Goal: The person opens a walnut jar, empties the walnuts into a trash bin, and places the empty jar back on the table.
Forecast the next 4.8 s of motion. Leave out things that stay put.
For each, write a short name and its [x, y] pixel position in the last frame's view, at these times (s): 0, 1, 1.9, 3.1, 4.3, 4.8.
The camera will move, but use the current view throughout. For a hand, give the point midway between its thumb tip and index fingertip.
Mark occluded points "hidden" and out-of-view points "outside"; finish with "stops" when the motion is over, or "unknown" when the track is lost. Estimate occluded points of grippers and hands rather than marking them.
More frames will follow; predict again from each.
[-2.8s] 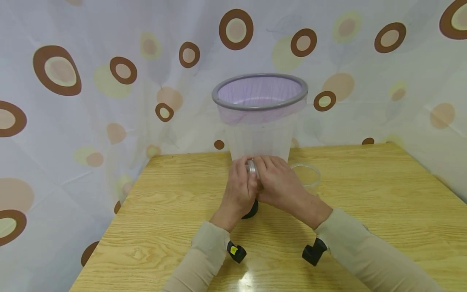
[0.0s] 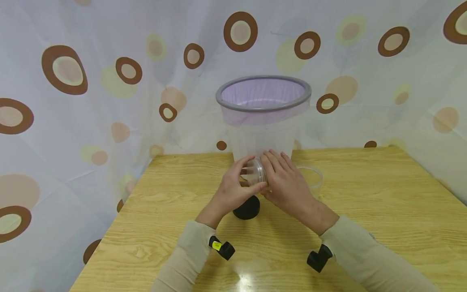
left hand: [264, 168] [263, 168] [263, 169] [264, 177] [263, 174] [254, 173]

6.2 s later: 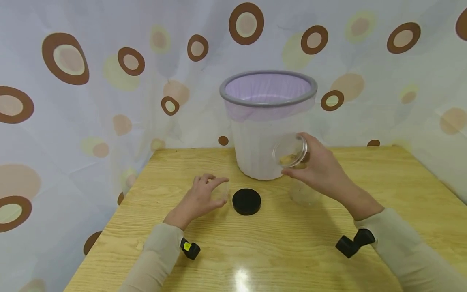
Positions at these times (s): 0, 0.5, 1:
clear plastic walnut jar: [291, 152] [304, 144] [315, 136]
left hand: [233, 188] [231, 194] [227, 180]
right hand: [291, 155] [302, 147] [314, 138]

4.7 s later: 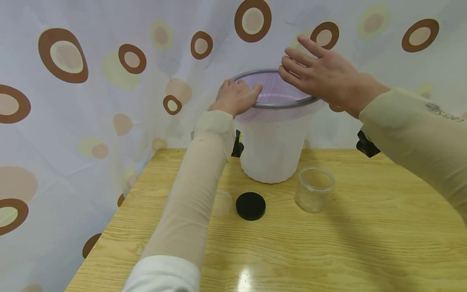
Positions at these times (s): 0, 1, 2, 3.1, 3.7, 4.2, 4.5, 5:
clear plastic walnut jar: hidden [313, 63] [334, 70] [319, 138] [309, 173] [301, 198] [299, 206] [294, 216]
right hand: [311, 86] [316, 68] [330, 75] [313, 137] [304, 168] [298, 193] [298, 200] [295, 209]

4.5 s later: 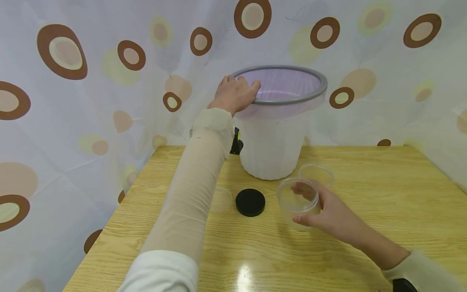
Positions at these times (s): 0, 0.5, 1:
clear plastic walnut jar: [298, 203] [294, 213] [292, 216]
right hand: [297, 197] [294, 205] [292, 210]

